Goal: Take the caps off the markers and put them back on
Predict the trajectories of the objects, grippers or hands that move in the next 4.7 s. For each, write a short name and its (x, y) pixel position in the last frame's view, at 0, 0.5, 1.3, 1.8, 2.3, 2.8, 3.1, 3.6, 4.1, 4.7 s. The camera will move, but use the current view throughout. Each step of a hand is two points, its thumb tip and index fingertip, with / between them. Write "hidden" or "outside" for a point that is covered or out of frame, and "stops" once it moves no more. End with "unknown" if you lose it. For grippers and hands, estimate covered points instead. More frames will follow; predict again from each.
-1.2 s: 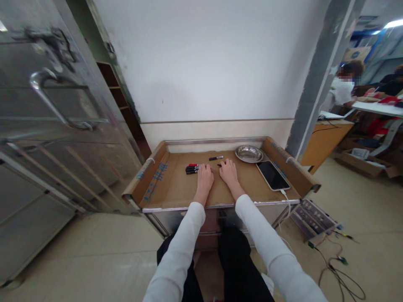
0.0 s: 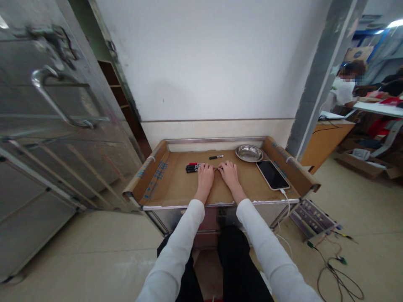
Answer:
black-capped marker: (216, 157) (216, 157) (216, 157) (216, 156) (219, 162) (219, 165) (218, 163) (219, 163) (207, 162) (197, 170)
left hand: (214, 169)/(213, 170) (213, 168)/(214, 169) (213, 168)/(215, 164) (218, 164)/(218, 159) (219, 165)/(218, 163) (219, 167)/(217, 167) (217, 165)/(217, 163) (219, 166)/(219, 163) (211, 164)/(210, 162) (203, 172)/(199, 166)
right hand: (220, 168)/(220, 168) (220, 167)/(219, 168) (219, 168)/(216, 166) (226, 163)/(223, 162) (225, 164)/(221, 162) (226, 164)/(222, 163) (227, 163)/(223, 163) (224, 166)/(219, 159) (223, 170)/(222, 155) (224, 170)/(222, 161)

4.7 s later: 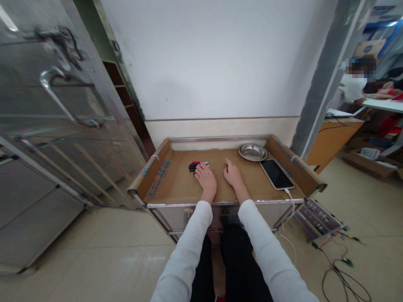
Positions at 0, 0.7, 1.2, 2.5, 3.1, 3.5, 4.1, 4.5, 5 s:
black-capped marker: (200, 169) (198, 171) (199, 173) (199, 173) (198, 172) (207, 169) (220, 166) stops
left hand: (206, 171)/(202, 165) (209, 171)/(201, 166) (220, 172)/(222, 169) (219, 172)/(221, 170) (208, 170)/(211, 166) (210, 169)/(212, 166) (216, 167)/(215, 164) (215, 166)/(213, 156) (217, 163)/(217, 158)
right hand: (227, 169)/(225, 159) (227, 169)/(225, 161) (226, 169)/(222, 167) (226, 169)/(222, 168) (226, 170)/(222, 166) (225, 170)/(221, 167) (226, 167)/(224, 166) (228, 164)/(226, 164) (225, 168)/(223, 167)

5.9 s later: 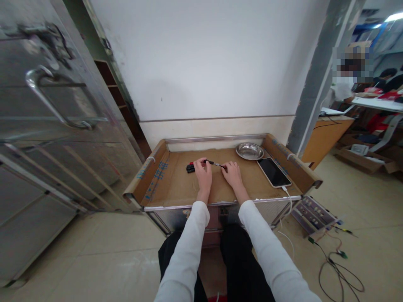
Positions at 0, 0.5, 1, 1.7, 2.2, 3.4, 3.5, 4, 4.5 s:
black-capped marker: (193, 171) (193, 171) (193, 171) (193, 171) (193, 171) (193, 170) (194, 170) (212, 168) (216, 165)
left hand: (206, 162)/(206, 160) (203, 163)/(203, 161) (209, 168)/(214, 165) (214, 168)/(217, 168) (210, 165)/(214, 164) (203, 169)/(201, 166) (204, 170)/(201, 166) (218, 168)/(217, 167) (217, 165)/(213, 160)

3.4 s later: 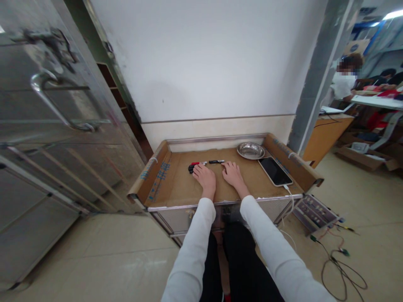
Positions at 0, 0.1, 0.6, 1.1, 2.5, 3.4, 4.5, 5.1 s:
black-capped marker: (196, 170) (196, 170) (214, 168) (218, 164) (217, 164) (215, 164) (218, 165) (220, 165)
left hand: (205, 169)/(203, 166) (206, 170)/(203, 166) (219, 168)/(218, 166) (218, 164)/(215, 160) (214, 162)/(211, 158) (210, 162)/(207, 161) (216, 168)/(219, 168) (213, 169)/(216, 165)

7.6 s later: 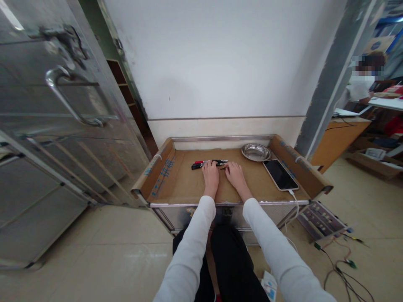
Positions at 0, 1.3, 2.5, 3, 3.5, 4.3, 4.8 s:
black-capped marker: (199, 167) (199, 167) (201, 167) (203, 166) (212, 165) (217, 163) (218, 164)
left hand: (215, 166)/(217, 164) (208, 170)/(203, 165) (202, 165)/(203, 166) (202, 163)/(205, 163) (213, 163)/(212, 161) stops
right hand: (228, 168)/(225, 168) (228, 169)/(225, 163) (215, 177)/(215, 173) (221, 167)/(217, 167) (224, 168)/(221, 160) (222, 171)/(221, 170) (224, 170)/(223, 169)

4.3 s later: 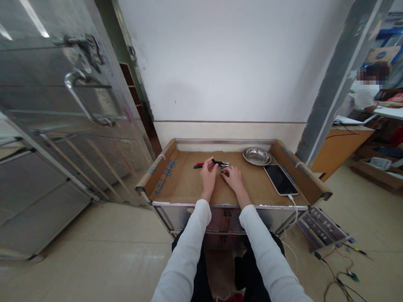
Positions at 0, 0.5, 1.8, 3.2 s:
left hand: (217, 165)/(213, 158) (215, 164)/(212, 160) (209, 164)/(206, 164) (204, 170)/(209, 167)

